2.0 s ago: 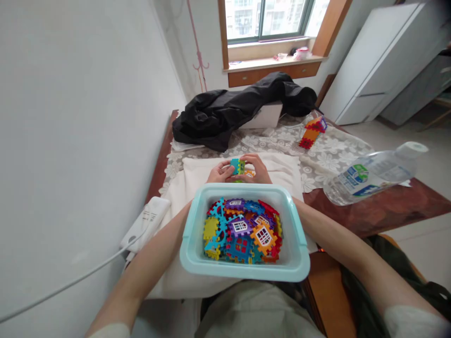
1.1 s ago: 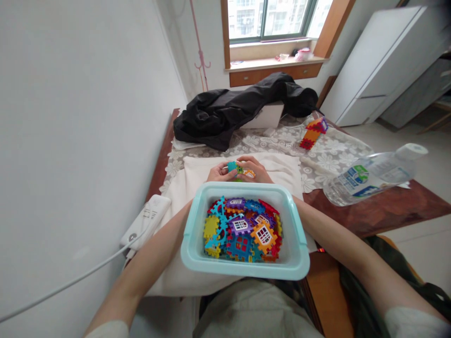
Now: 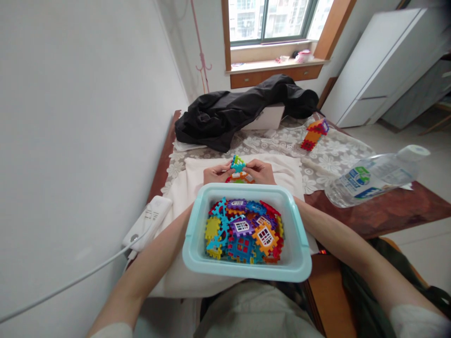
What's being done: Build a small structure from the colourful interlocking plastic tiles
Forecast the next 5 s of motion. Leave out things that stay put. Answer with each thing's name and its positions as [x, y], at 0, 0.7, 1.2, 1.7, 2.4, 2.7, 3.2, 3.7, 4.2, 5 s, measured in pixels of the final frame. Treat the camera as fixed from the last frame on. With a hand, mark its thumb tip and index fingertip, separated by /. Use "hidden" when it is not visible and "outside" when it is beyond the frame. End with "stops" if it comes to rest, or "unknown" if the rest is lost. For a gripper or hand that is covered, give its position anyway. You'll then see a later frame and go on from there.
left hand: [236, 169]/[233, 168] [238, 171]/[232, 166] [239, 171]/[231, 155] [237, 167]/[227, 155] [235, 168]/[233, 162] [233, 169]/[232, 163] [234, 171]/[233, 165] [233, 168]/[231, 167] [236, 170]/[234, 168] [243, 176]/[236, 162]
right hand: [242, 169]/[245, 170] [244, 167]/[247, 165] [243, 168]/[240, 159] [240, 174]/[235, 156] [239, 173]/[238, 157] [242, 170]/[239, 164] [242, 171]/[239, 166] [241, 169]/[238, 164] [246, 166]/[241, 162] [242, 173]/[240, 160]

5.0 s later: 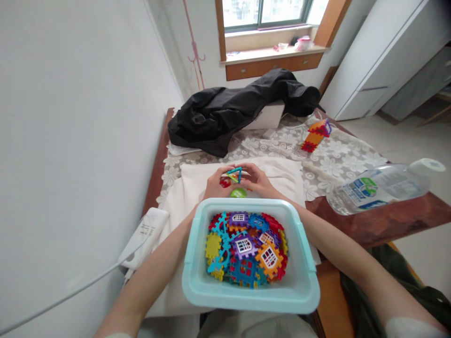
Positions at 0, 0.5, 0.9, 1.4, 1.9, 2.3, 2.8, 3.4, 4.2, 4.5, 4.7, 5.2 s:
left hand: [242, 185]/[234, 170] [241, 186]/[234, 172] [236, 182]/[236, 168] [233, 178]/[229, 164] [237, 179]/[230, 166] [236, 178]/[230, 165] [235, 178]/[231, 166] [232, 175]/[229, 166] [237, 176]/[233, 167] [237, 180]/[233, 169] [239, 184]/[233, 166] [239, 184]/[235, 168]
right hand: [241, 183]/[239, 168] [239, 186]/[238, 167] [243, 177]/[242, 165] [247, 172]/[247, 164] [244, 177]/[244, 169] [244, 177]/[243, 167] [246, 176]/[243, 166] [244, 178]/[241, 167] [239, 185]/[238, 173] [237, 188]/[238, 173] [237, 188]/[237, 173] [237, 187]/[233, 172]

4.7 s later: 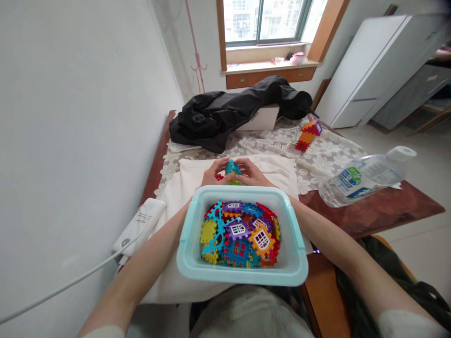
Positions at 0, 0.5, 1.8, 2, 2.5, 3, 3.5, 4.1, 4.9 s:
turquoise tile assembly: [232, 168] [234, 169] [211, 155] [214, 156] [218, 158] [218, 158] [217, 157] [217, 157] [221, 162]
lime green window tile: hidden hidden hidden hidden hidden [249, 164] [247, 173] stops
orange window tile: [245, 177] [245, 177] [245, 177] [245, 177] [245, 177] [245, 177] [245, 177] [240, 166] [241, 173]
lime green plastic tile: [235, 183] [235, 183] [235, 183] [235, 183] [235, 183] [235, 183] [243, 177] [248, 173] [248, 181]
left hand: [235, 176]/[229, 160] [234, 175]/[231, 162] [210, 157]/[207, 155] [212, 159]/[209, 155] [215, 162]/[213, 156] [216, 161]/[214, 156] [213, 161]/[212, 155] [214, 161]/[212, 156] [217, 162]/[217, 157]
right hand: [232, 178]/[233, 166] [233, 178]/[230, 166] [243, 184]/[239, 181] [242, 177]/[239, 174] [228, 196]/[221, 193] [247, 161]/[245, 160] [229, 197]/[219, 192] [238, 183]/[237, 158] [239, 172]/[236, 173]

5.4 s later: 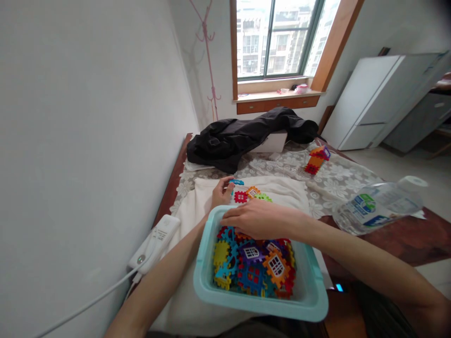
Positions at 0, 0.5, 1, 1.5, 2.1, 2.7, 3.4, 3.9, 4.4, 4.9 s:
turquoise tile assembly: [236, 183] [238, 182] [242, 193] [244, 192] [245, 189] stops
turquoise plastic tile: [228, 234] [247, 201] [245, 196] [247, 194] [248, 191] [248, 186] [247, 185] [247, 186] [248, 187] hidden
left hand: [234, 181]/[233, 179] [233, 183]/[236, 179] [244, 190]/[244, 186] [244, 190]/[243, 184] [248, 198]/[244, 184] [247, 198]/[243, 183] [246, 199]/[243, 182] [246, 199]/[243, 182] [246, 198]/[244, 183] [247, 200]/[246, 186]
right hand: [238, 226]/[229, 232] [247, 195]/[242, 196] [250, 195]/[249, 195] [251, 192]/[249, 192] [252, 189]/[252, 189] [253, 190]/[255, 187] [253, 191]/[251, 187] [253, 191]/[252, 188] [252, 192]/[252, 189] [251, 196]/[251, 188]

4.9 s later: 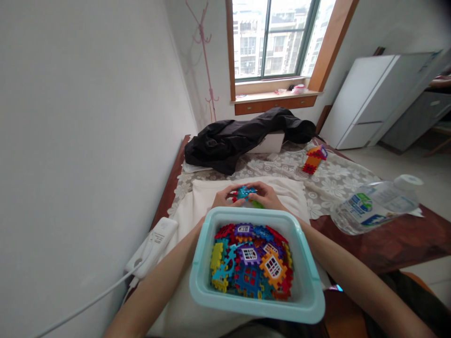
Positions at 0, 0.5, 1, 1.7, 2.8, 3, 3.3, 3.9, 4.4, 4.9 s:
left hand: [245, 201]/[243, 187] [241, 193]/[240, 186] [241, 192]/[241, 187] [242, 195]/[236, 182] [245, 196]/[242, 187] [245, 195]/[244, 188] [242, 192]/[240, 189] stops
right hand: [248, 196]/[248, 189] [247, 196]/[248, 186] [249, 195]/[249, 192] [250, 193]/[251, 186] [250, 194]/[254, 192] [252, 192]/[254, 189] [253, 193]/[252, 188] [251, 192]/[249, 182] [254, 189]/[251, 185] [255, 188]/[256, 186]

